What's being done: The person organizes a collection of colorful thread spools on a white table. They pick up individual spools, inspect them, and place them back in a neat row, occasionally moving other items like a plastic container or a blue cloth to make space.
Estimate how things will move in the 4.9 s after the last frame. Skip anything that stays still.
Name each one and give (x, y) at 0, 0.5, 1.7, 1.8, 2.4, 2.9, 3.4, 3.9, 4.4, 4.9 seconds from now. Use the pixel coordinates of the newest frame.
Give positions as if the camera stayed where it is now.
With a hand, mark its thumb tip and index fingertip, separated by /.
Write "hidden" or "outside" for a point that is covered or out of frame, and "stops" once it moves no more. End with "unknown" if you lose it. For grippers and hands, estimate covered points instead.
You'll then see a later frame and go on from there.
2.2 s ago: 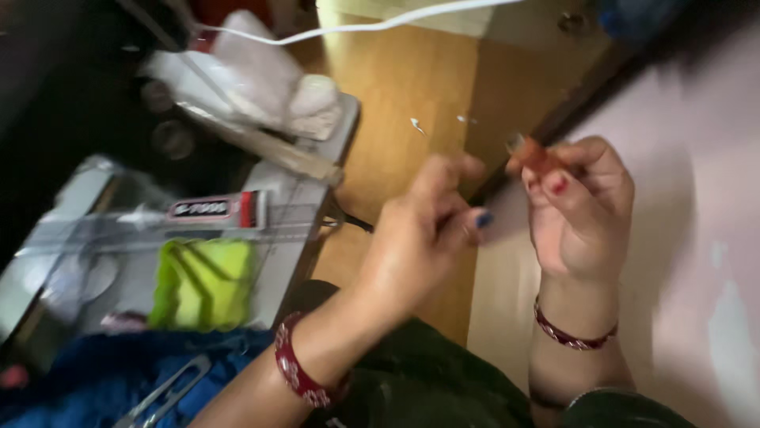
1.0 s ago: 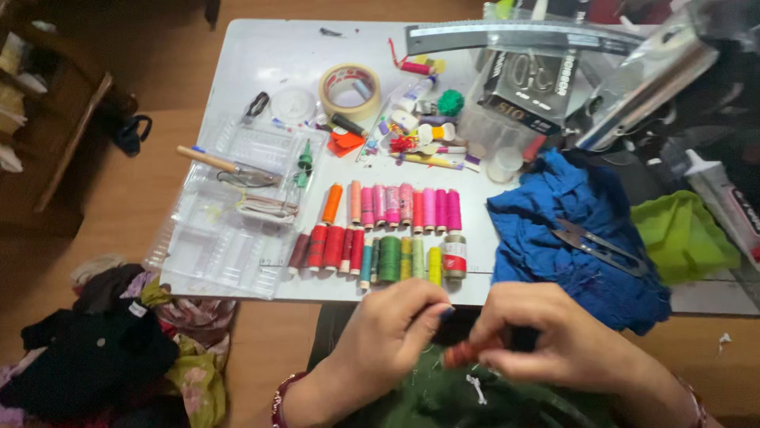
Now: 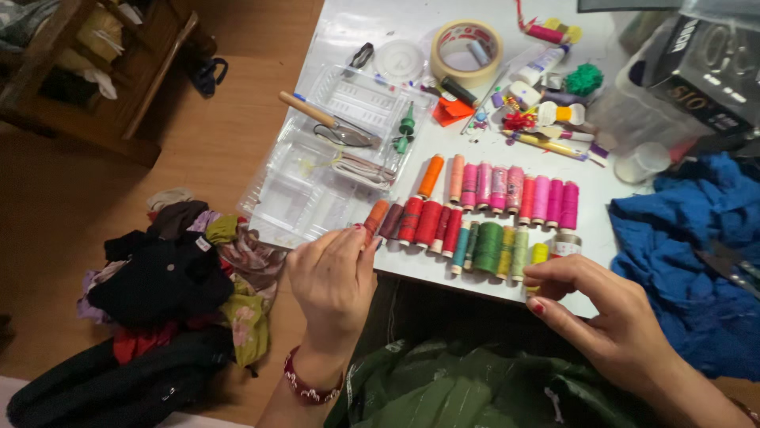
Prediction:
rust-orange thread spool: (374, 220) (366, 214) (397, 158) (396, 158) (390, 171) (409, 170) stops
black thread spool: (458, 92) (458, 92) (458, 92) (458, 92) (458, 92) (465, 118) (469, 137) (486, 141) (507, 186) (501, 243)
left hand: (373, 235)/(361, 230) (373, 236)/(365, 233) (395, 174)/(392, 177) (392, 174)/(392, 172) (375, 184)/(390, 171) (441, 102)/(449, 106) (432, 106)/(437, 105) (464, 148)/(464, 112) (440, 195)/(435, 154) (441, 245)/(443, 214)
right hand: (536, 306)/(533, 273) (501, 297)/(497, 271) (536, 295)/(540, 272) (540, 293)/(542, 272) (582, 175)/(575, 180) (571, 146)/(570, 149) (560, 148)/(561, 154) (563, 150)/(562, 149) (564, 153)/(563, 152) (548, 185)/(541, 173)

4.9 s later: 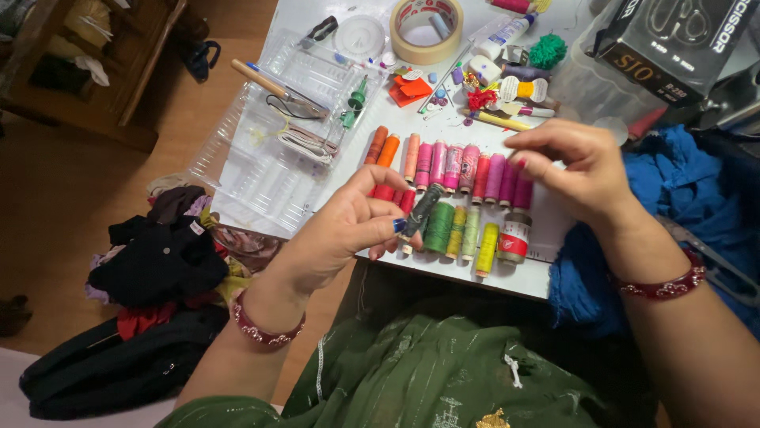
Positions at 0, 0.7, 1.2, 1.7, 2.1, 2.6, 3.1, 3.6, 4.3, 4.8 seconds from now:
black thread spool: (420, 210) (490, 188) outside hidden outside outside outside outside outside outside
left hand: (399, 222)/(405, 190) (459, 204)/(463, 189) outside outside outside outside outside outside outside outside
right hand: (519, 159)/(512, 146) (493, 192)/(490, 178) outside outside outside outside outside outside outside outside

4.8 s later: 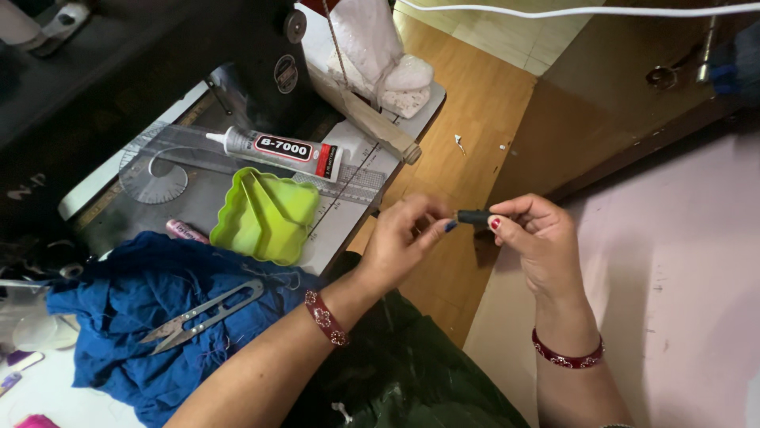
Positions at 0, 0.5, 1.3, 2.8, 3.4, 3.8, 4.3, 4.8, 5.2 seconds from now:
black thread spool: (477, 218) (471, 219) hidden outside outside outside outside outside outside
left hand: (450, 225)/(444, 209) (456, 236)/(443, 205) (327, 421)/(316, 405) outside outside outside outside outside outside
right hand: (496, 220)/(497, 210) (492, 217)/(488, 209) (365, 331)/(367, 338) outside outside outside outside outside outside

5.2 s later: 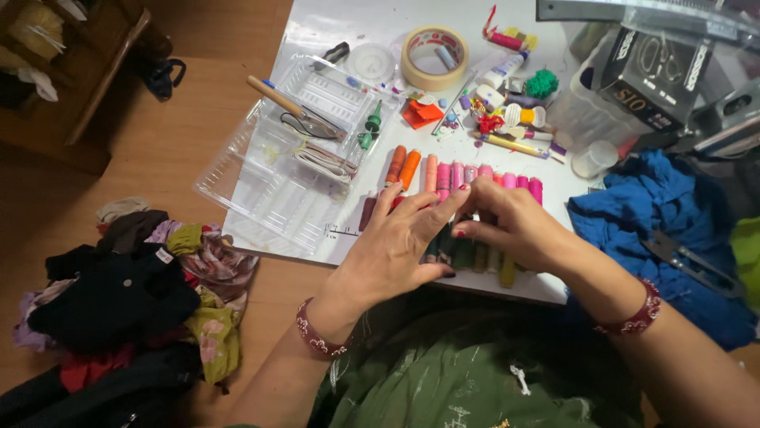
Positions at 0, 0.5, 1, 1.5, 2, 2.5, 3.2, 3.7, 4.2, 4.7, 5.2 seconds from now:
black thread spool: (446, 241) (450, 231) (453, 220) stops
magenta thread spool: (506, 40) (506, 40) (506, 40) (506, 40) (506, 40) (506, 40) (506, 40) (506, 40) (506, 40) (499, 77) (491, 116)
yellow thread card: (524, 38) (524, 38) (524, 38) (524, 38) (524, 38) (524, 38) (524, 38) (524, 38) (524, 38) (485, 75) (436, 120)
left hand: (447, 278)/(462, 191) (436, 280)/(446, 199) (438, 272)/(425, 203) (442, 261)/(429, 202) (446, 252)/(447, 206) (459, 249)/(464, 197) (452, 225)/(450, 147) (456, 221)/(450, 153) (479, 101)/(488, 66) (500, 12)/(508, 6) (460, 85)/(463, 36)
right hand: (458, 231)/(465, 210) (455, 238)/(447, 221) (477, 288)/(465, 230) (457, 270)/(449, 220) (497, 272)/(515, 206) (487, 263)/(496, 209) (480, 273)/(485, 178) (472, 254)/(474, 180) (538, 117)/(534, 109) (549, 134)/(532, 127) (543, 133)/(537, 124)

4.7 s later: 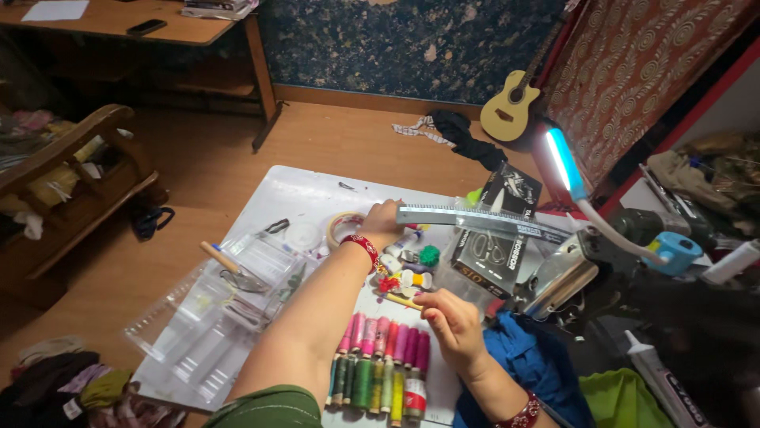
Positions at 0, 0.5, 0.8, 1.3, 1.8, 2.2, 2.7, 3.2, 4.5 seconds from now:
magenta thread spool: (404, 260) (404, 294) (405, 316) (436, 285) (431, 284) (441, 289) (438, 289) stops
yellow thread card: (386, 262) (356, 293) hidden hidden hidden (366, 286) stops
left hand: (401, 218)/(406, 214) (367, 270)/(369, 238) (388, 318)/(391, 280) (416, 279)/(420, 262) (413, 290)/(428, 272) (390, 257)/(398, 246) (380, 223)/(385, 212) (401, 290)/(406, 259) (423, 299)/(418, 244)
right hand: (426, 309)/(418, 302) (426, 306)/(422, 299) (422, 312)/(413, 286) (442, 290)/(447, 280) (444, 290)/(446, 281) (455, 292)/(457, 282) (452, 294)/(453, 284) stops

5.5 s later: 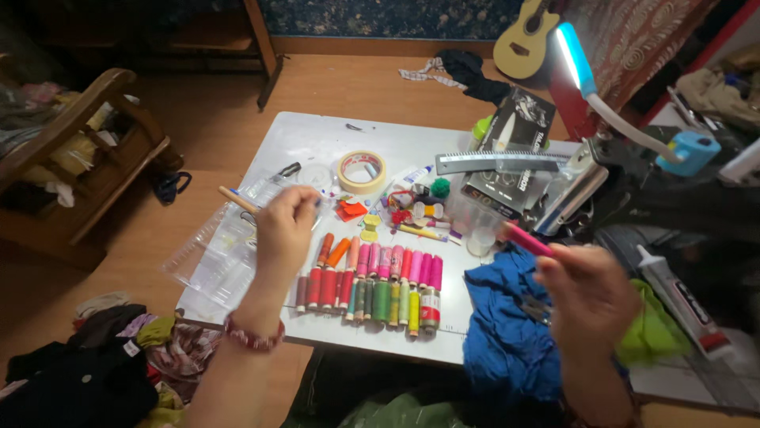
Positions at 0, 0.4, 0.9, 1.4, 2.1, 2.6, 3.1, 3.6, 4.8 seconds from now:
magenta thread spool: (527, 241) (580, 282) (538, 279) (522, 289) (524, 301) (526, 310) (509, 312) (502, 325) (445, 344)
left hand: (312, 197)/(313, 193) (348, 201)/(347, 150) (510, 315)/(514, 321) (500, 306)/(505, 311) (495, 328)/(494, 324) (504, 347)/(511, 339) (499, 345)/(503, 339) (492, 362)/(493, 357) (418, 358)/(424, 347)
right hand: (548, 260)/(558, 251) (608, 302)/(608, 299) (564, 299)/(564, 288) (550, 307)/(547, 296) (552, 314)/(546, 305) (547, 326)/(549, 318) (529, 333)/(532, 322) (527, 342)/(527, 332) (470, 346)/(468, 338)

